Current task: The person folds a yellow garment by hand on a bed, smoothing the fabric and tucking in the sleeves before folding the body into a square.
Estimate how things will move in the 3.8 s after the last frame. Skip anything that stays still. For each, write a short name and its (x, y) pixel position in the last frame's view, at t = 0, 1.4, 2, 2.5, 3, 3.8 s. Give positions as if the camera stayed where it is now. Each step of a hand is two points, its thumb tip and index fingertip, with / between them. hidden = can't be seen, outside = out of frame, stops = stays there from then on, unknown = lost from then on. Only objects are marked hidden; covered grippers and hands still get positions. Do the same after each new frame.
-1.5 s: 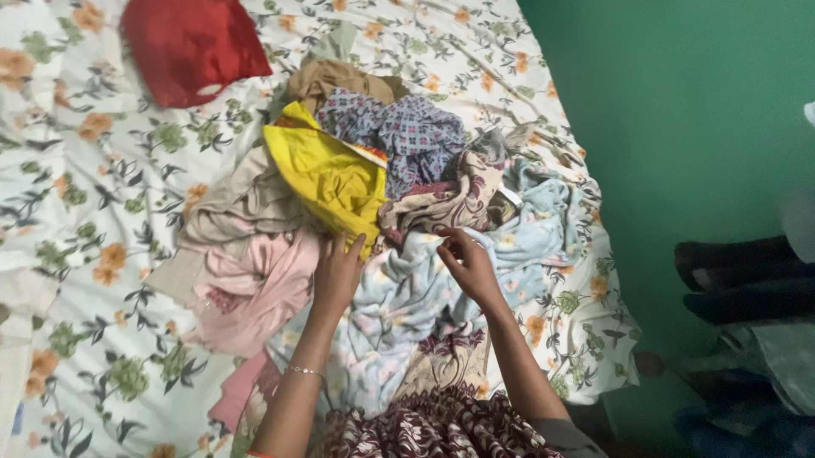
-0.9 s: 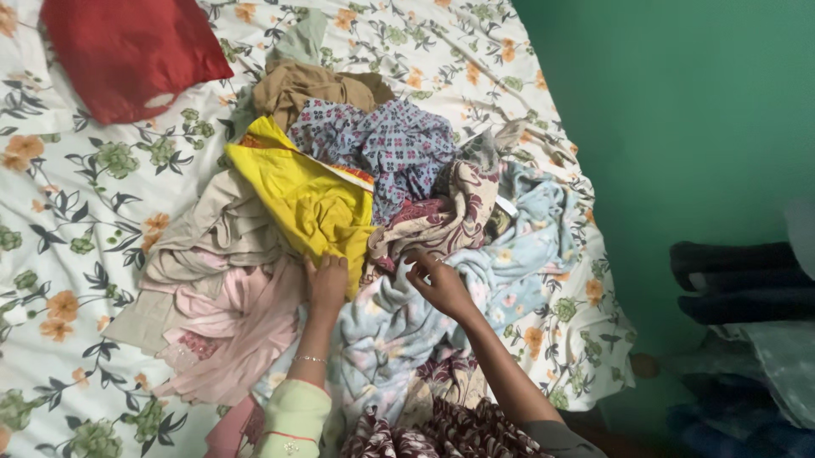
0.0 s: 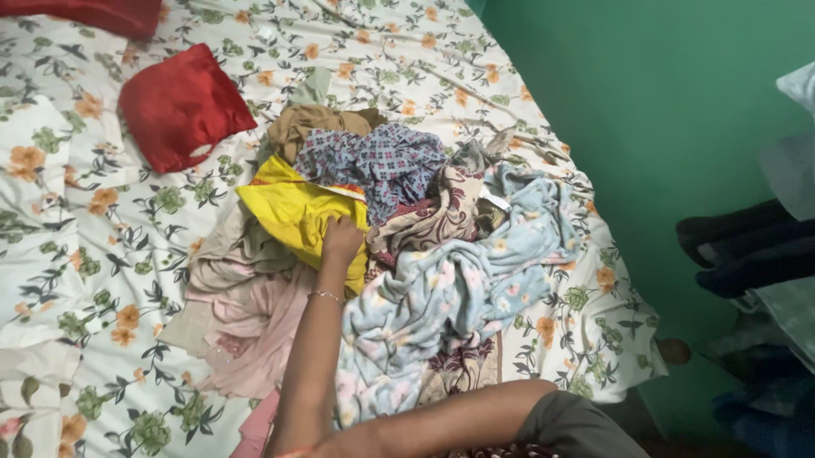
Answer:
yellow garment with red print: (303, 219) (303, 219) (295, 209) (298, 221) (327, 318) (348, 259)
left hand: (354, 238)/(353, 237) outside (323, 275)/(335, 252) (333, 282)/(336, 278) (333, 320)/(338, 320) (251, 270)/(274, 240)
right hand: outside (390, 200)/(386, 191) (366, 254)/(361, 246) (370, 259)/(368, 251) (367, 280)/(360, 248) (447, 141)/(462, 128)

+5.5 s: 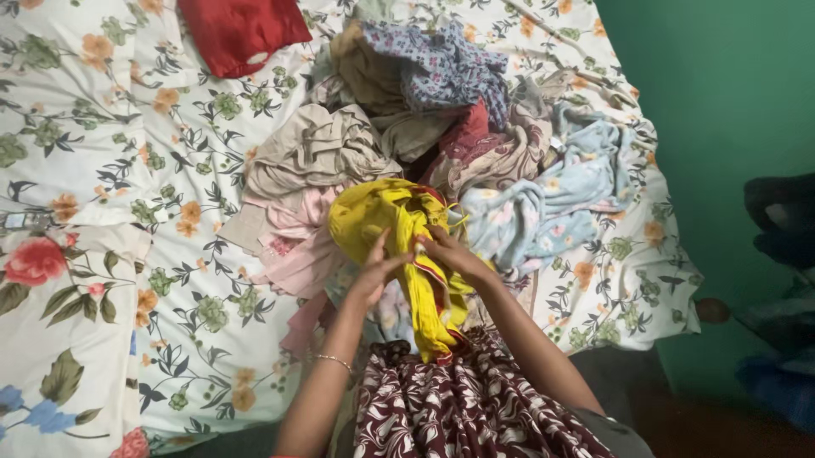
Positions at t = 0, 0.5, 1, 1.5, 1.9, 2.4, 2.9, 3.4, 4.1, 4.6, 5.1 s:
yellow garment with red print: (405, 248) (406, 252) (389, 233) (426, 274) (405, 256) (420, 248) (446, 249) (431, 240) (427, 256) (401, 245) (423, 278)
left hand: (398, 249)/(390, 230) (338, 225)/(336, 196) (221, 226)/(204, 206) (396, 222)/(378, 202) (211, 233)/(199, 221) (442, 284)/(442, 252) (439, 267)/(436, 248) (303, 217)/(293, 202) (378, 224)/(390, 217) (280, 219)/(288, 213) (404, 260)/(405, 237)
right hand: (423, 237)/(431, 224) (500, 198)/(503, 196) (565, 172)/(565, 166) (423, 228)/(422, 239) (596, 181)/(578, 174) (545, 167)/(545, 178) (598, 158)/(585, 163) (664, 183)/(668, 201) (427, 290)/(404, 257) (453, 257)/(441, 248) (474, 234)/(470, 230)

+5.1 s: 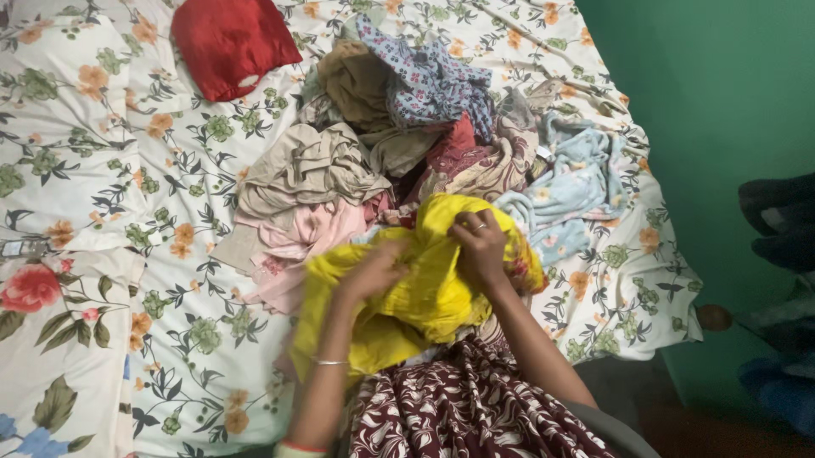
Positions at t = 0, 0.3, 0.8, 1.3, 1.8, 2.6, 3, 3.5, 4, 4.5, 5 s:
yellow garment with red print: (414, 280) (415, 272) (415, 258) (416, 277) (416, 284) (416, 295) (421, 276) (426, 281) (412, 267) (421, 293) (412, 255)
left hand: (395, 263)/(395, 240) (413, 287)/(407, 259) (354, 233)/(336, 226) (390, 258)/(409, 246) (405, 287)/(417, 283) (396, 266)/(401, 242) (337, 212)/(355, 203) (380, 243)/(378, 239) (327, 199)/(319, 195) (430, 267)/(419, 273) (338, 190)/(339, 170)
right hand: (461, 234)/(456, 230) (469, 245)/(469, 238) (548, 224)/(546, 223) (416, 261)/(406, 250) (407, 288)/(400, 274) (433, 247)/(424, 225) (539, 183)/(537, 174) (405, 271)/(398, 260) (481, 259)/(466, 238) (477, 272)/(452, 256) (501, 231)/(495, 209)

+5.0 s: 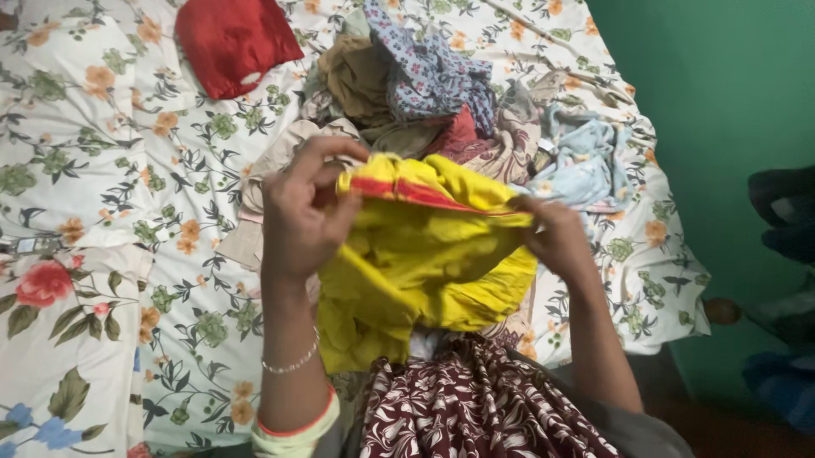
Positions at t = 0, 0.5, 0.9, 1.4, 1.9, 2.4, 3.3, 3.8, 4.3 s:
yellow garment with red print: (423, 254) (430, 288) (431, 276) (431, 282) (432, 285) (436, 283) stops
left hand: (351, 187)/(353, 167) (400, 225)/(409, 233) (449, 244)/(442, 243) (388, 217)/(374, 219) (428, 239)/(426, 230) (379, 243)/(391, 241) (328, 195)/(326, 190) (412, 280)/(407, 256) (343, 211)/(345, 211)
right hand: (514, 233)/(509, 210) (417, 260)/(410, 240) (414, 262)/(413, 246) (432, 281)/(427, 269) (424, 271)/(411, 258) (437, 271)/(423, 258) (508, 306)/(488, 269) (514, 299)/(506, 253) (500, 293)/(487, 261)

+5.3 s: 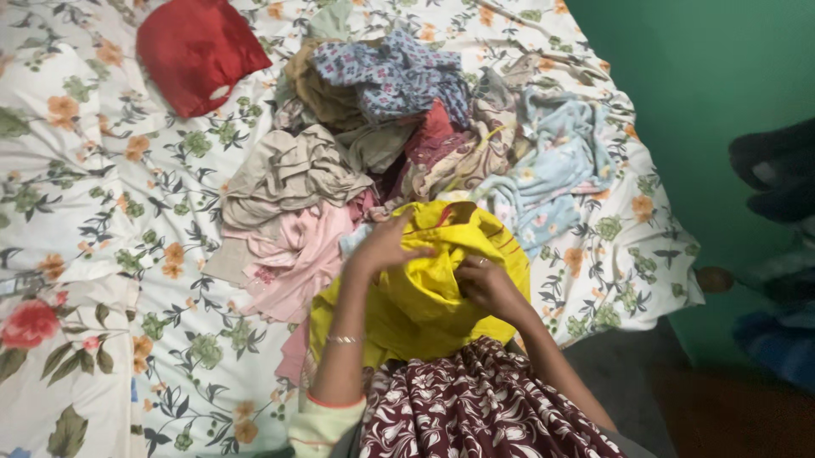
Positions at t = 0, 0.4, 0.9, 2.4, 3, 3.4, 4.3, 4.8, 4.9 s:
yellow garment with red print: (423, 282) (417, 276) (419, 280) (408, 285) (406, 285) (409, 283) (407, 280) (412, 281) (414, 283)
left hand: (435, 255)/(413, 209) (359, 241)/(353, 228) (390, 270)/(385, 240) (384, 254)/(385, 241) (362, 243)/(365, 237) (385, 250)/(378, 224) (361, 240)/(365, 223) (348, 239)/(345, 237) (350, 236)/(345, 234)
right hand: (464, 292)/(457, 279) (471, 240)/(460, 229) (437, 227)/(422, 200) (413, 261)/(401, 255) (397, 233)/(399, 200) (401, 260)/(396, 205) (415, 248)/(398, 228) (420, 254)/(407, 249) (426, 248)/(416, 242)

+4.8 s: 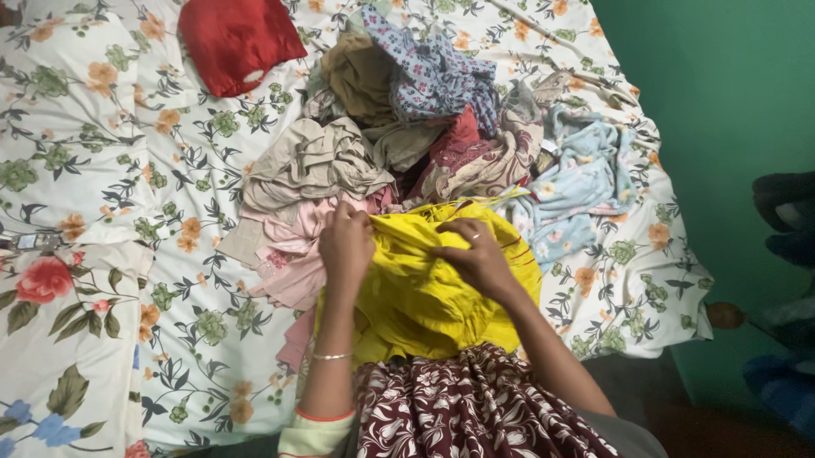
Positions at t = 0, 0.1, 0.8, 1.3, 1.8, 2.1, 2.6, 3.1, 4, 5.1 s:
yellow garment with red print: (430, 282) (433, 284) (429, 283) (428, 282) (435, 281) (432, 282) (444, 273) (435, 272) (422, 286) (425, 285)
left hand: (371, 233)/(369, 231) (373, 231)/(369, 228) (400, 236)/(394, 235) (410, 244)/(406, 243) (380, 269)/(372, 241) (395, 263)/(392, 240) (385, 262)/(378, 256) (357, 247)/(355, 249) (403, 250)/(395, 222) (401, 250)/(404, 226)
right hand: (443, 257)/(431, 249) (449, 251)/(441, 244) (413, 259)/(410, 253) (409, 266)/(406, 260) (430, 252)/(425, 238) (430, 255)/(426, 237) (475, 228)/(471, 209) (474, 239)/(465, 214) (427, 265)/(411, 247) (427, 251)/(425, 240)

